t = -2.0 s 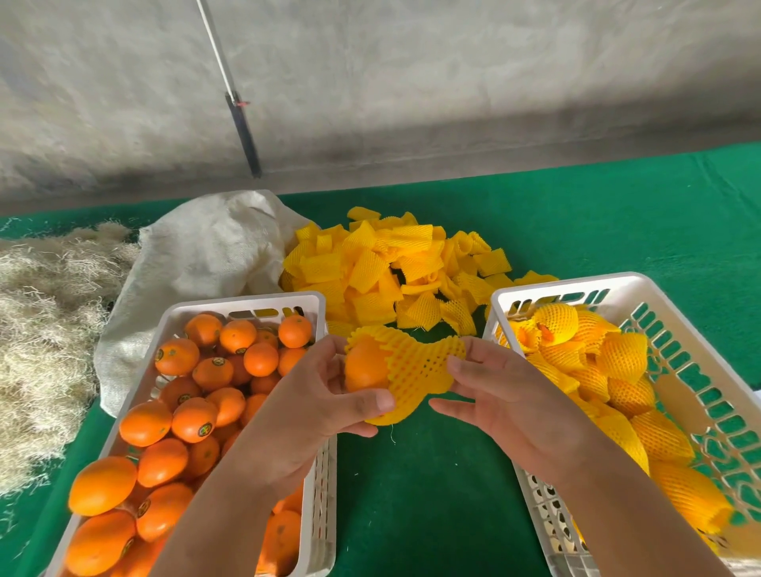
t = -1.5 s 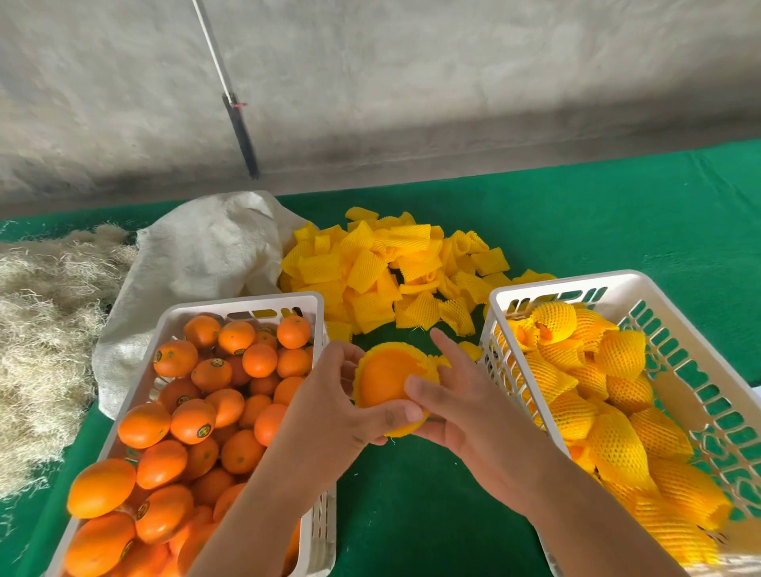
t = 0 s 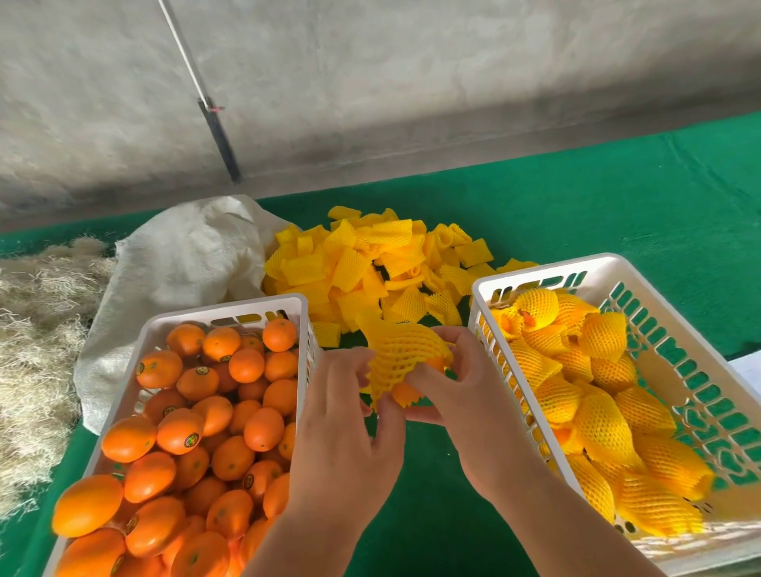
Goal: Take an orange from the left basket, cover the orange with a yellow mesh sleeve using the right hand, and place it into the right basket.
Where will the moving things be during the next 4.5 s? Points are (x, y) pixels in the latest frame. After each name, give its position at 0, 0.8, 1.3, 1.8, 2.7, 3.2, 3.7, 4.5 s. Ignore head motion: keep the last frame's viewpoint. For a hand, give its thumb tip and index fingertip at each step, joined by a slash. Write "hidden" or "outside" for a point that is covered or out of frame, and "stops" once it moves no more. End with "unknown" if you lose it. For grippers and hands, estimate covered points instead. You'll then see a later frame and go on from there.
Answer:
orange: (413, 371) (404, 361) (423, 345) (372, 363) (542, 357) hidden hidden (584, 367)
yellow mesh sleeve: (402, 352) (403, 343) (419, 338) (370, 358) (543, 354) hidden hidden (584, 367)
left hand: (385, 392)/(379, 360) (351, 361)/(359, 349) (388, 393)/(396, 371) (386, 362)/(377, 338) (345, 411)/(301, 380) unknown
right hand: (402, 369)/(419, 332) (389, 370)/(417, 318) (403, 374)/(437, 296) (412, 373)/(408, 316) (567, 326)/(575, 340) unknown

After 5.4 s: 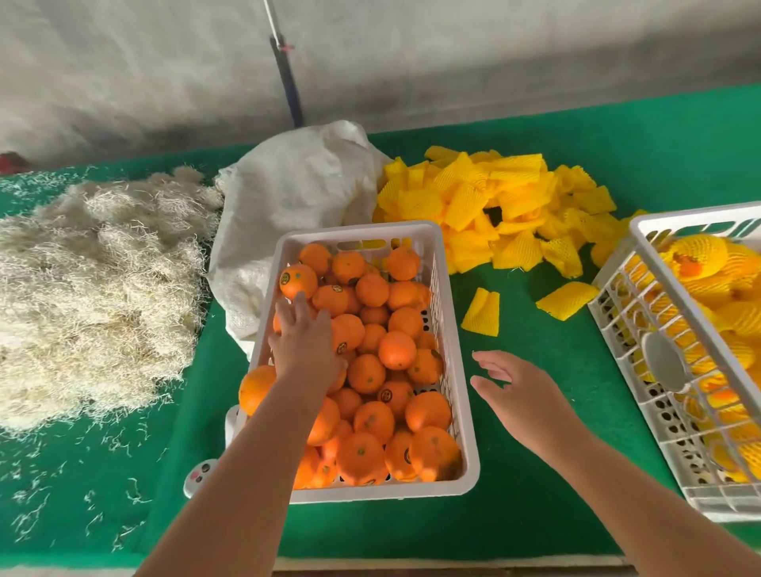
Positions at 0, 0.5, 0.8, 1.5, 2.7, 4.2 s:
orange with sticker: (331, 337) (400, 342) (410, 365) (550, 329) (564, 316) (546, 302)
yellow mesh sleeve: (566, 300) (566, 300) (566, 300) (566, 300) (550, 300) (527, 282)
left hand: (345, 357)/(325, 316) (424, 346)/(388, 336) (433, 368)/(391, 355) (569, 341)/(535, 321) (579, 334)/(562, 299) (562, 309)/(535, 311)
right hand: (474, 374)/(471, 350) (486, 380)/(480, 357) (523, 374)/(515, 350) (602, 344)/(586, 327) (555, 286)/(555, 293) (542, 295)/(562, 309)

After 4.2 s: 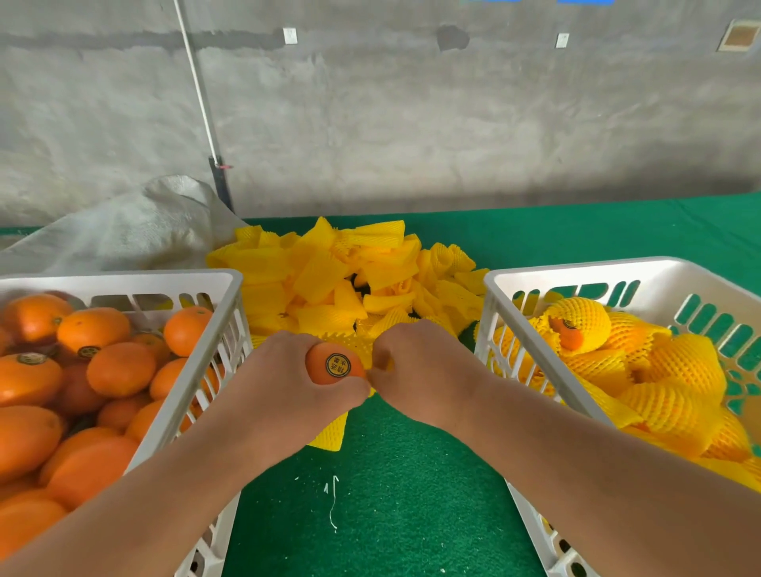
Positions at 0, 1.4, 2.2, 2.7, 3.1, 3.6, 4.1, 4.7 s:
orange with sticker: (334, 365) (334, 351) (325, 347) (326, 339) (351, 340) (349, 344) (420, 291) (681, 378)
yellow mesh sleeve: (366, 357) (368, 345) (353, 338) (335, 332) (349, 337) (351, 341) (414, 290) (670, 378)
left hand: (372, 381)/(340, 390) (337, 343)/(326, 321) (340, 355)/(323, 324) (311, 348)/(317, 326) (296, 305)/(298, 278) (369, 364)/(350, 276) (378, 373)/(341, 275) (369, 379)/(362, 365)
right hand: (366, 368)/(392, 390) (346, 376)/(337, 332) (341, 359)/(326, 316) (327, 355)/(342, 255) (329, 358)/(343, 295) (334, 313)/(318, 315) (406, 261)/(414, 261) (635, 342)/(655, 354)

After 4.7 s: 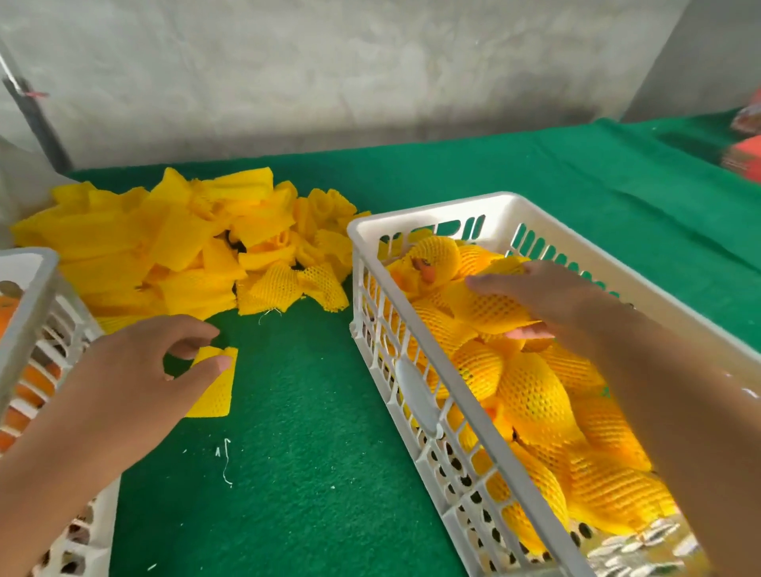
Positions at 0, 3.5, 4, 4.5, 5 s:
orange with sticker: (493, 302) (487, 318) stops
yellow mesh sleeve: (491, 302) (487, 318) stops
orange with sticker: hidden (138, 309) (160, 407) (143, 374) (123, 335)
yellow mesh sleeve: hidden (90, 314) (90, 314) (96, 314) (115, 252)
right hand: (466, 277)/(486, 283) (153, 366)/(184, 332) (239, 350)/(222, 344) (122, 335)/(136, 345) (210, 284)/(241, 278)

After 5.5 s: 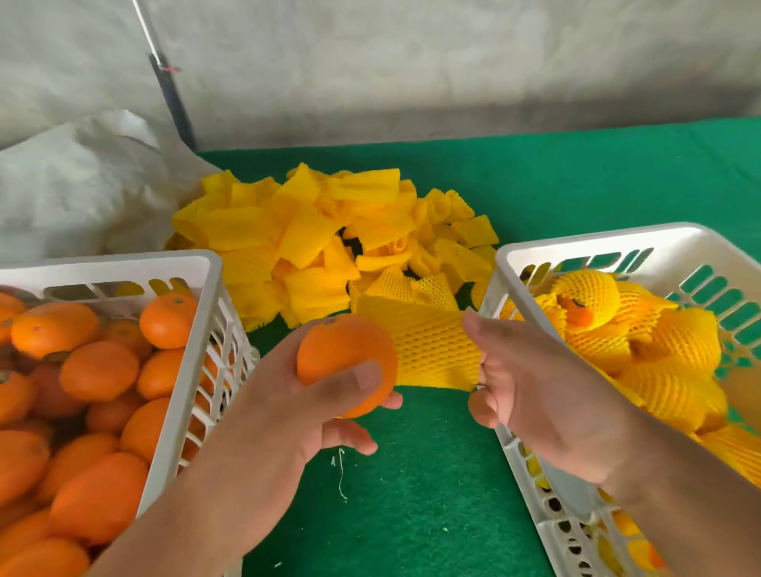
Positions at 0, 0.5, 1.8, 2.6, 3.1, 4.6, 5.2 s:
orange with sticker: (346, 364) (309, 347) (353, 387) (386, 364) (378, 368) (395, 394) (387, 394)
yellow mesh sleeve: (422, 345) (443, 392) (385, 385) (398, 370) (398, 372) (413, 390) (402, 391)
left hand: (394, 379)/(374, 324) (318, 325)/(342, 312) (398, 431)/(371, 334) (371, 404)/(335, 301) (366, 421)/(392, 399) (344, 363)/(363, 382) (370, 383)/(384, 346)
right hand: (456, 325)/(500, 363) (458, 362)/(517, 391) (426, 390)/(389, 385) (441, 358)/(409, 365) (447, 363)/(400, 357) (430, 396)/(443, 412) (413, 414)/(406, 415)

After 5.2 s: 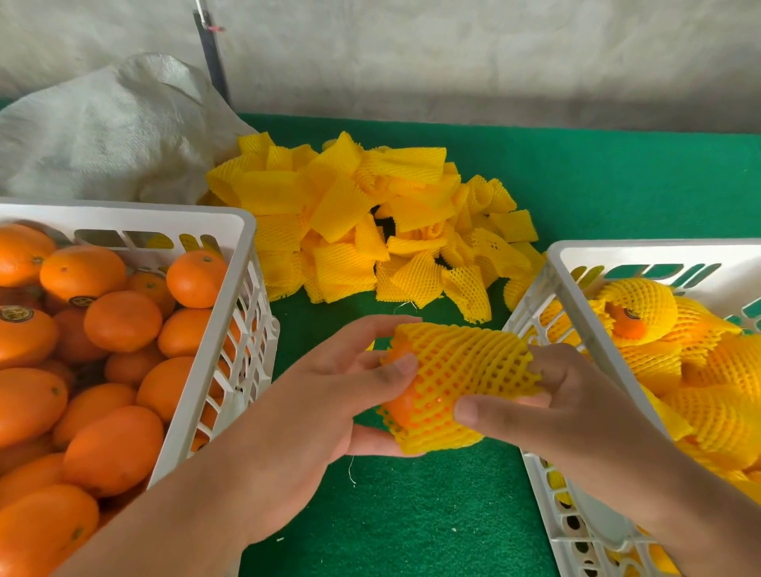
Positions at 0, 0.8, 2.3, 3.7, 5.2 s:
orange with sticker: (428, 383) (414, 363) (463, 331) outside outside
yellow mesh sleeve: (455, 383) (427, 349) (466, 326) outside outside
left hand: (411, 369)/(426, 331) (421, 401)/(409, 315) (398, 384)/(401, 304) (366, 412)/(379, 399) outside/(71, 454)
right hand: (462, 410)/(449, 409) (433, 397)/(481, 406) (486, 318)/(487, 282) outside (614, 536)/(632, 480)

